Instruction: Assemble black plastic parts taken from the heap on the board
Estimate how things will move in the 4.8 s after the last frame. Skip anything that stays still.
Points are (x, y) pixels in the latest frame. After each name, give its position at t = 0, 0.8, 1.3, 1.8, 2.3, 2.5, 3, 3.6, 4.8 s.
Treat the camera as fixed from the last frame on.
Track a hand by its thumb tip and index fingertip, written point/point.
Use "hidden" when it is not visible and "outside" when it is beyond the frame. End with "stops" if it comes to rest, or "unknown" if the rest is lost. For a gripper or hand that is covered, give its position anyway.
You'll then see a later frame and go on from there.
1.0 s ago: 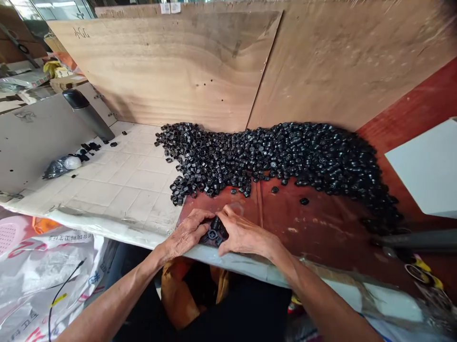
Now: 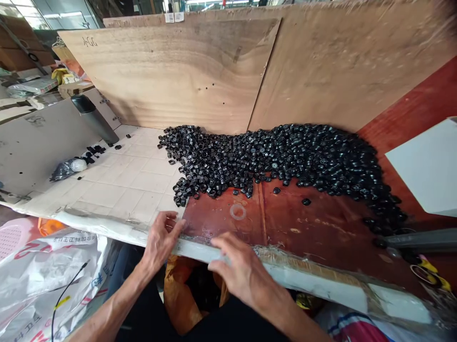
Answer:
left hand: (182, 218)/(176, 216) (210, 211)/(200, 190) (215, 210)/(217, 206) (213, 210)/(215, 210) (209, 204)/(205, 196) (210, 205)/(207, 199) (214, 209)/(211, 201) (214, 209)/(213, 206) (213, 210)/(211, 205)
right hand: (216, 257)/(210, 246) (234, 202)/(234, 194) (224, 209)/(218, 206) (228, 211)/(225, 212) (228, 208)/(225, 210) (225, 205)/(227, 206) (219, 206)/(216, 201) (215, 203)/(217, 208) (219, 203)/(216, 204)

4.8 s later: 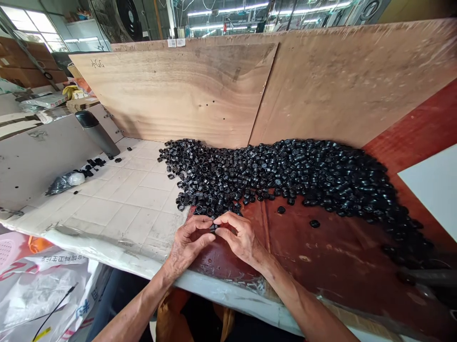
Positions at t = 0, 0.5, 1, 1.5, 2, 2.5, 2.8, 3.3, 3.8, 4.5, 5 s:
black plastic part: (214, 227) (212, 226) (212, 227) (214, 227) (213, 226) (213, 224) (213, 226) (212, 227) (212, 227) (214, 242) (218, 256)
left hand: (212, 235)/(211, 229) (212, 232)/(210, 225) (212, 234)/(212, 227) (213, 233)/(209, 227) (213, 234)/(209, 227) (213, 234)/(211, 228) (212, 233)/(210, 227) (211, 233)/(209, 227) (213, 233)/(210, 228) (212, 245)/(216, 240) (203, 232)/(196, 229)
right hand: (219, 227)/(215, 228) (217, 226)/(217, 231) (216, 228)/(218, 232) (219, 230)/(216, 231) (222, 229)/(214, 224) (216, 226)/(214, 221) (218, 228)/(216, 233) (217, 231)/(218, 232) (218, 228)/(217, 231) (219, 232)/(224, 239) (218, 238)/(214, 233)

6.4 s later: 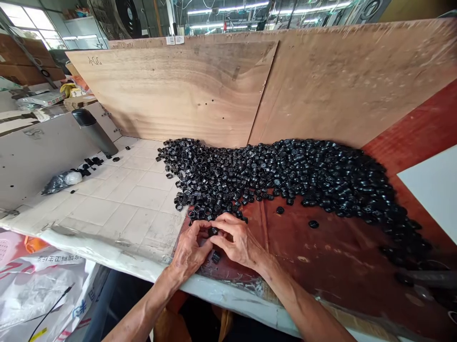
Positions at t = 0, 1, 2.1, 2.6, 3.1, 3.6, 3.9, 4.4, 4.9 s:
black plastic part: (213, 231) (212, 227) (209, 233) (212, 227) (213, 229) (223, 265) stops
black plastic part: hidden hidden hidden hidden hidden hidden hidden (192, 228) (207, 228)
right hand: (217, 233)/(207, 230) (216, 227)/(213, 225) (213, 226)/(215, 236) (218, 231)/(220, 238) (218, 231)/(216, 232) (239, 221)/(242, 224) (232, 228)/(229, 226) (226, 240)/(220, 238) (219, 231)/(217, 225)

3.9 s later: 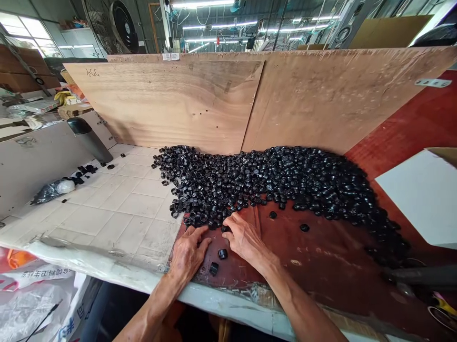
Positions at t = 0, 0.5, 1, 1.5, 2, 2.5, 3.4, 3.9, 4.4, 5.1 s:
black plastic part: hidden (189, 236) (203, 235) stops
left hand: (206, 238)/(207, 229) (191, 235)/(188, 229) (203, 240)/(204, 234) stops
right hand: (228, 235)/(225, 232) (222, 246)/(216, 245) (215, 238)/(212, 232) (214, 239)/(210, 233) (215, 237)/(210, 232) (214, 236)/(210, 236) (212, 236)/(211, 236) (213, 236)/(209, 224) (211, 235)/(219, 247) (212, 235)/(214, 242)

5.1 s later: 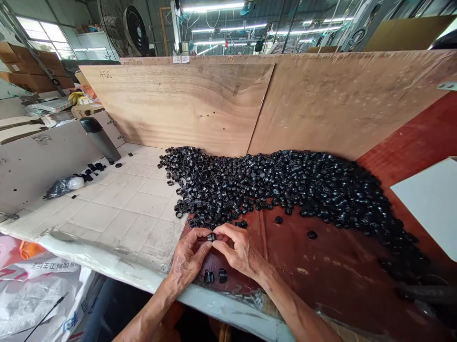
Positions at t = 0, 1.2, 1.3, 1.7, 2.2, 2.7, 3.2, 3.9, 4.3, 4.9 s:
black plastic part: (211, 237) (234, 273) stops
left hand: (210, 242)/(210, 235) (212, 234)/(216, 227) (212, 235)/(216, 230) (211, 235)/(209, 228) (215, 238)/(212, 231) (215, 241)/(216, 232) (215, 237)/(216, 234) (213, 237)/(214, 232) (211, 237)/(212, 231) (214, 245)/(217, 241)
right hand: (217, 237)/(219, 244) (227, 236)/(221, 233) (227, 239)/(222, 237) (226, 229)/(226, 229) (222, 235)/(222, 236) (221, 235)/(218, 233) (224, 236)/(217, 233) (221, 232)/(221, 240) (219, 236)/(224, 244) (219, 243)/(221, 244)

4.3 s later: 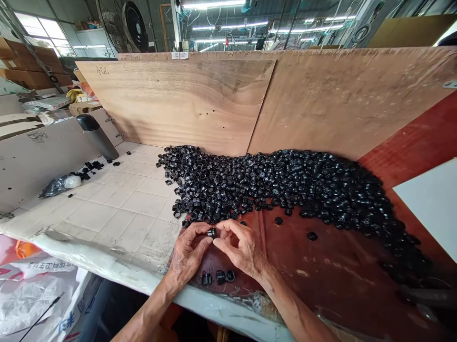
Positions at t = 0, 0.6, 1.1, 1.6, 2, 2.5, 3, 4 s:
black plastic part: (212, 233) (215, 239) (226, 260) stops
left hand: (209, 238)/(210, 232) (212, 246)/(215, 242) (215, 240)/(215, 232) (211, 240)/(215, 234) (216, 242)/(212, 232) stops
right hand: (217, 237)/(222, 246) (217, 244)/(219, 246) (230, 230)/(227, 224) (224, 231)/(220, 230) (219, 236)/(221, 242) (218, 237)/(216, 234) (218, 238)/(216, 235) (219, 231)/(224, 249)

